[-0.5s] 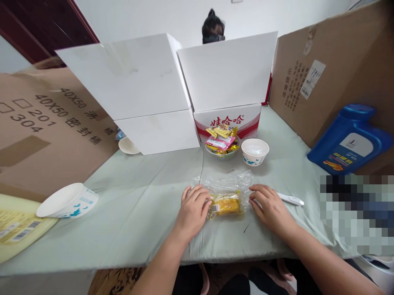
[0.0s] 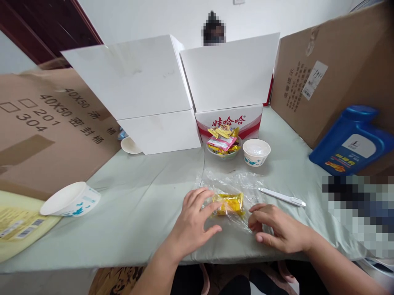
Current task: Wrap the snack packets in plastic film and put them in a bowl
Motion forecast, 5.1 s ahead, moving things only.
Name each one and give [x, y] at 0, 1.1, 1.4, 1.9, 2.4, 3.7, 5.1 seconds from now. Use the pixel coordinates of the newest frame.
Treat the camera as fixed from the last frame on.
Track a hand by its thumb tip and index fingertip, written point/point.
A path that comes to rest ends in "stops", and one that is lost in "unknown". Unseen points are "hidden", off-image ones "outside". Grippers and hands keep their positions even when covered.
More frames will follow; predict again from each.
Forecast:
yellow snack packet: [228, 203] [221, 169] [220, 139] [233, 134] [235, 140] [232, 142] [232, 142]
clear plastic film: [229, 195] [229, 216] [230, 215] [229, 213] [229, 214] [225, 210] [224, 204]
left hand: [218, 226]/[222, 207] [221, 242]/[220, 240] [222, 240]/[220, 238] [223, 239]/[222, 233] [223, 235]/[222, 230] [196, 214]/[199, 207] [215, 234]/[224, 219]
right hand: [256, 237]/[250, 232] [230, 172]/[226, 163] [228, 144]/[225, 133] [240, 138]/[237, 130] [242, 144]/[239, 131] [254, 212]/[257, 205] [256, 188]/[259, 179]

